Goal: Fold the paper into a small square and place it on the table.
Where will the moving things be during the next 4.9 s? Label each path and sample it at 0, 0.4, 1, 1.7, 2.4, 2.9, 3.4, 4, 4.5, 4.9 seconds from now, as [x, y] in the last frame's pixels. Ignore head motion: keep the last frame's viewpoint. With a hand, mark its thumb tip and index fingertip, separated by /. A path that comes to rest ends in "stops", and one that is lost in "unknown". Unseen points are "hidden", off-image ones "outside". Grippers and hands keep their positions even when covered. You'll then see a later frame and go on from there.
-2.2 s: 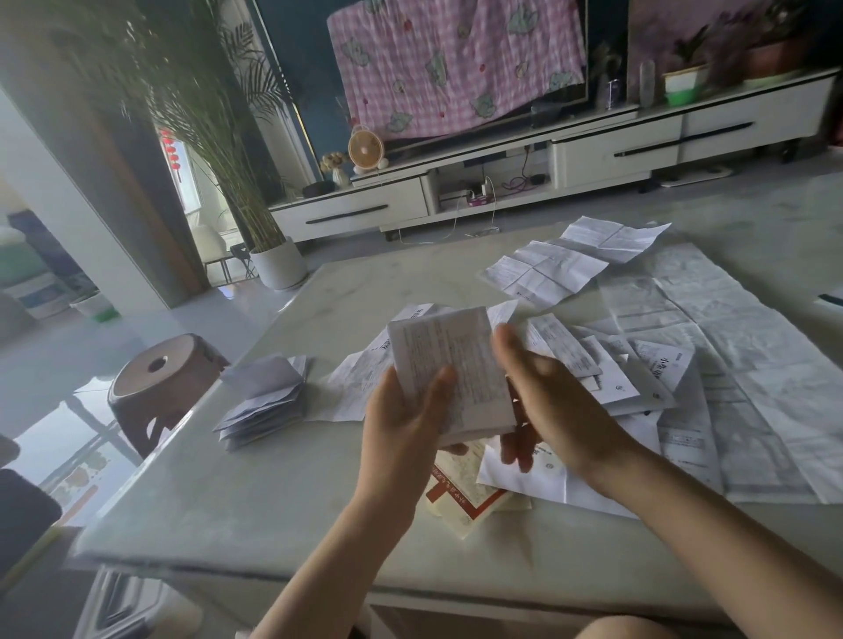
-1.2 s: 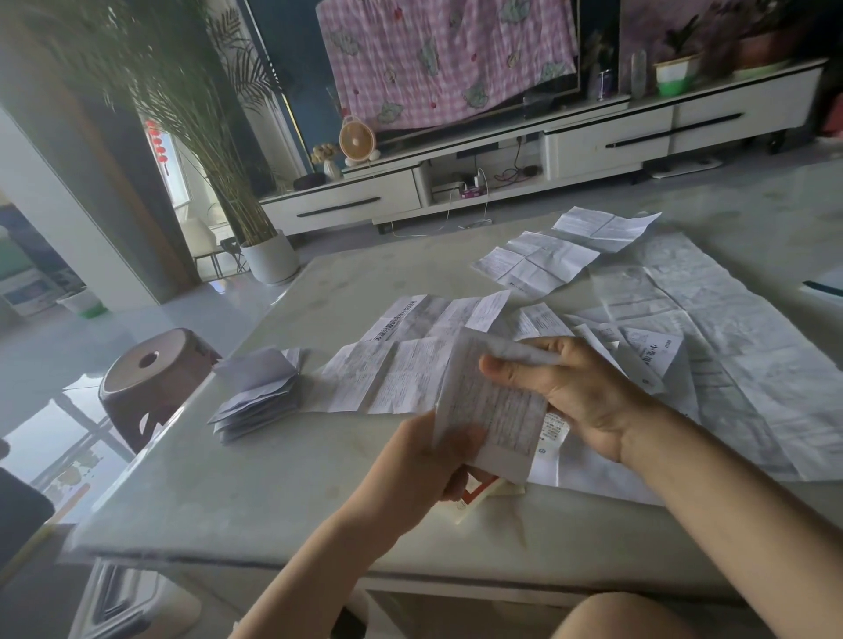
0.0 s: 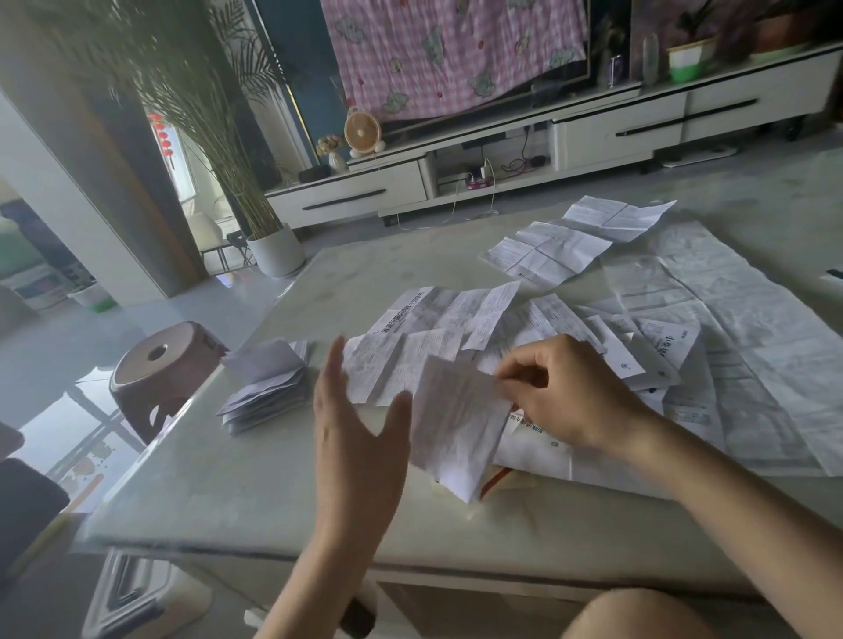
folded printed paper leaflet: [458, 424] [435, 477] [375, 449] [314, 343] [301, 307] [276, 354] [250, 382] [271, 411] [271, 440] [236, 381]
folded white paper slip: [262, 361] [262, 361] [262, 361] [262, 361] [208, 336] [243, 409] [268, 442] [287, 468] [277, 462] [251, 405]
left hand: [401, 386]/[354, 332] [454, 385]/[459, 400] [325, 408]/[333, 415] [201, 370]/[191, 346] [184, 330]/[181, 339] [218, 442]/[213, 435] [223, 398]/[253, 396] [266, 421]/[267, 405] [235, 420]/[262, 418] [213, 372]/[202, 364]
right hand: [491, 381]/[489, 396] [468, 397]/[468, 410] [427, 449]/[423, 450] [352, 355]/[351, 359] [335, 334]/[329, 336] [316, 386]/[302, 384] [295, 397]/[279, 406] [274, 405]/[295, 406] [283, 430]/[291, 419] [302, 411]/[309, 400]

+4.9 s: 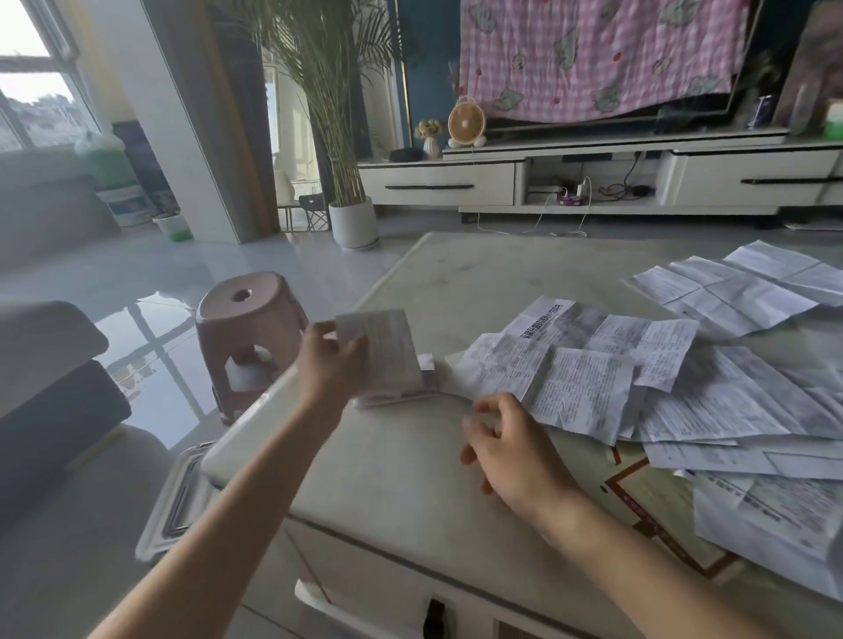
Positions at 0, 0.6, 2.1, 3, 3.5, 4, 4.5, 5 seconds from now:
folded printed paper leaflet: [379, 353] [404, 368] [422, 375] stops
printed instruction sheet: [547, 382] [547, 382] [822, 393] outside outside outside [526, 416] [568, 429]
left hand: [358, 337]/[343, 325] [420, 370]/[404, 346] [737, 341]/[705, 357] unknown
right hand: [465, 409]/[467, 397] [497, 426]/[481, 414] outside outside/[828, 464] outside/[831, 426] outside outside/[827, 422] [826, 422]/[808, 417]

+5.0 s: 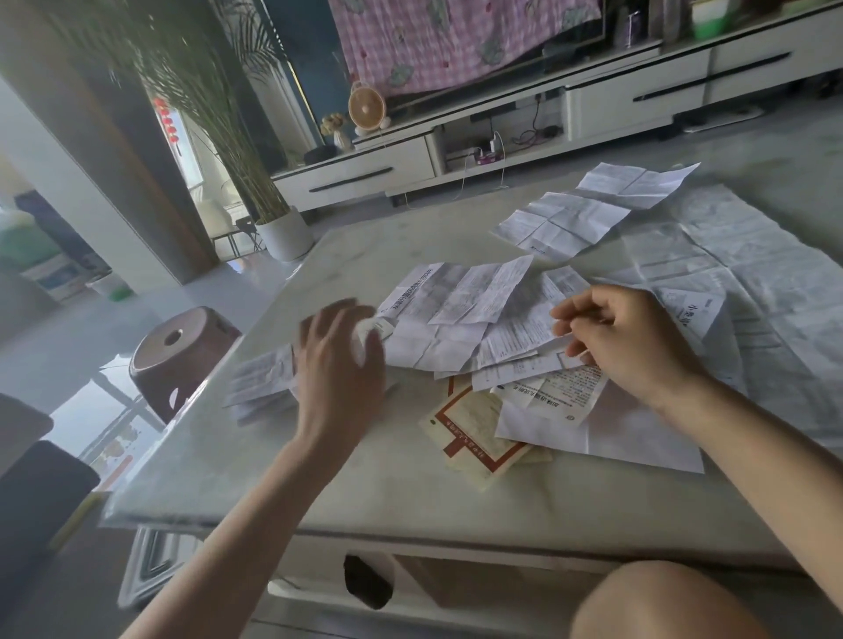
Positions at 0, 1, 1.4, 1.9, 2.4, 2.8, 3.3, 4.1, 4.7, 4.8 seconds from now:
printed instruction sheet: [375, 382] [339, 369] stops
densely printed instruction sheet: [456, 292] [531, 289] [545, 322] [596, 283] [559, 357] [549, 348] [553, 331] [518, 359] [494, 379] [501, 386]
left hand: [369, 323]/[373, 305] [471, 194]/[472, 168] [494, 291]/[520, 241] [555, 285]/[501, 244] [489, 319]/[530, 311] [516, 335]/[525, 321] [531, 333]/[537, 326] [492, 356]/[500, 340] [500, 387]/[483, 350] [553, 422]/[519, 349]
right hand: [577, 317]/[551, 318] [589, 274]/[590, 237] [637, 229]/[708, 183] [618, 251]/[614, 249] [600, 317]/[579, 303] [613, 300]/[579, 306] [570, 313]/[566, 311] [544, 320]/[535, 310] [516, 347]/[523, 344] [514, 343]/[518, 350]

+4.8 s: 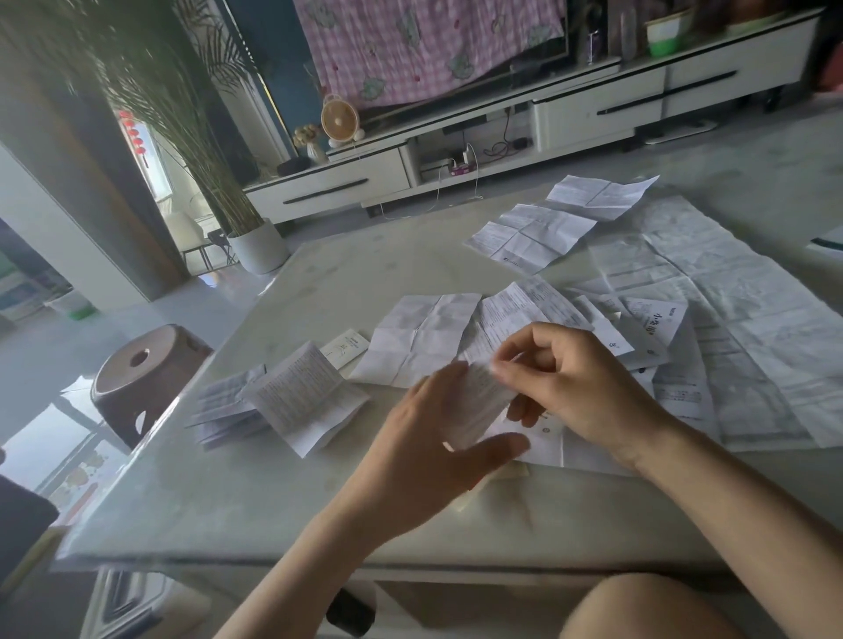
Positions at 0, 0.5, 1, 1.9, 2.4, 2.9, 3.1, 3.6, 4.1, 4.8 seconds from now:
densely printed instruction sheet: [477, 402] [465, 376] [480, 404] [484, 397] [487, 401] [479, 387] [484, 386] [504, 418] [503, 410] [448, 405]
left hand: [527, 439]/[492, 365] [469, 360]/[514, 373] [492, 386]/[489, 353] [474, 377]/[506, 363] [475, 386]/[491, 410] [464, 372]/[491, 387] [469, 373]/[495, 389] [494, 387]/[504, 389] [471, 360]/[486, 375] [436, 339]/[423, 370]
right hand: [487, 359]/[491, 366] [503, 313]/[473, 332] [484, 347]/[502, 364] [483, 336]/[485, 325] [487, 358]/[483, 351] [490, 362]/[480, 363] [487, 357]/[498, 362] [492, 363]/[497, 379] [479, 367]/[480, 379] [469, 383]/[481, 420]

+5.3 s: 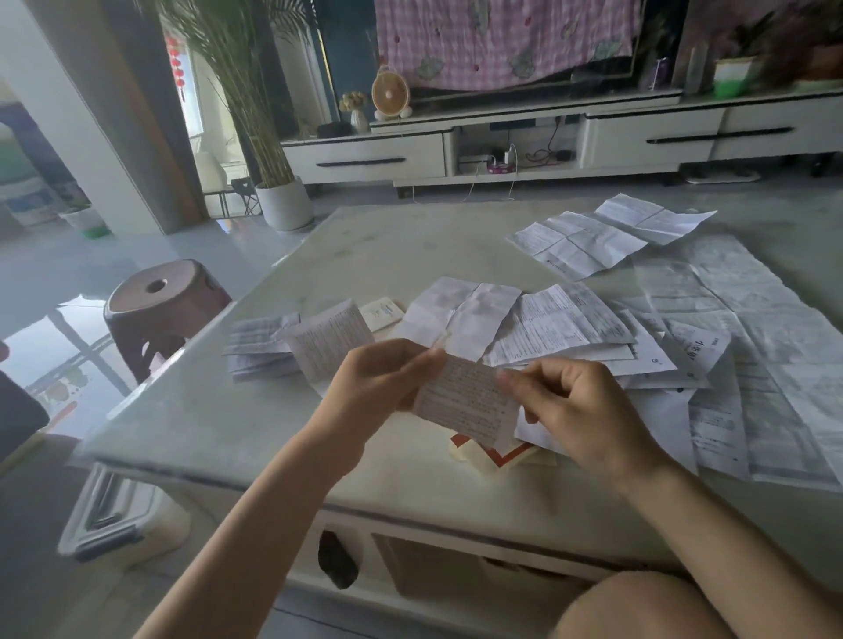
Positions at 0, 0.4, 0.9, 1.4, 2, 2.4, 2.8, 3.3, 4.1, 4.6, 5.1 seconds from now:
densely printed instruction sheet: [468, 398] [375, 397] [312, 399] [306, 419] stops
white leaflet with blank back: [458, 315] [458, 315] [458, 315] [437, 312] [568, 329] [550, 341] [542, 367] [617, 339] [602, 387] [576, 384] [584, 382]
left hand: [446, 358]/[454, 376] [324, 388]/[332, 384] [261, 384]/[276, 368] [370, 397]/[373, 389] [570, 296]/[590, 298] [568, 319]/[600, 301] [550, 307]/[637, 308] [576, 327]/[606, 343] [512, 366]/[558, 357] [546, 363]/[558, 366] [553, 354]/[561, 350]
right hand: [494, 366]/[506, 402] [398, 373]/[405, 388] [390, 336]/[395, 341] [377, 353]/[388, 325] [603, 325]/[585, 302] [631, 314]/[619, 308] [567, 364]/[601, 287] [642, 326]/[636, 318] [645, 366]/[650, 369] [640, 309]/[607, 313] [592, 369]/[596, 349]

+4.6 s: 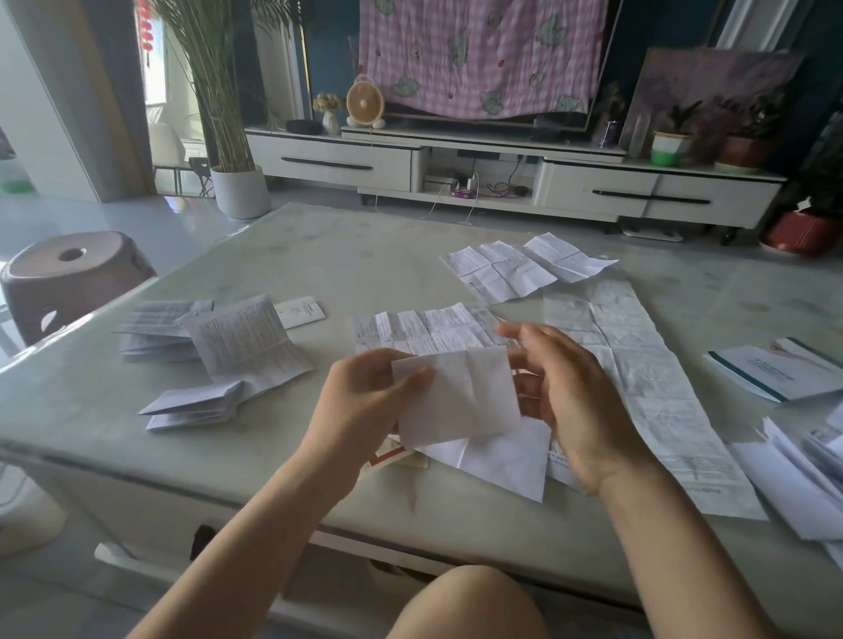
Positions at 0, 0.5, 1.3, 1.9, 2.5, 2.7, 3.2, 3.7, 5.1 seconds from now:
white leaflet with blank back: [456, 395] [461, 393] [451, 387] [452, 401] [181, 343] [202, 386] [199, 376] [195, 362] [195, 362]
creased printed paper leaflet: [428, 328] [428, 328] [428, 328] [428, 328] [428, 328] [428, 328] [428, 331] [379, 305] [425, 378]
left hand: [426, 372]/[435, 375] [431, 364]/[440, 361] [419, 365]/[427, 335] [420, 379]/[432, 365] [133, 347]/[134, 341] [168, 374]/[169, 370] [200, 319]/[219, 317] [337, 339]/[347, 347] [388, 374]/[413, 364]
right hand: [509, 333]/[482, 332] [464, 381]/[469, 364] [476, 356]/[474, 322] [486, 355]/[469, 357] [423, 391]/[411, 391] [416, 392]/[403, 392] [410, 374]/[391, 360] [379, 337]/[388, 282] [466, 370]/[453, 360]

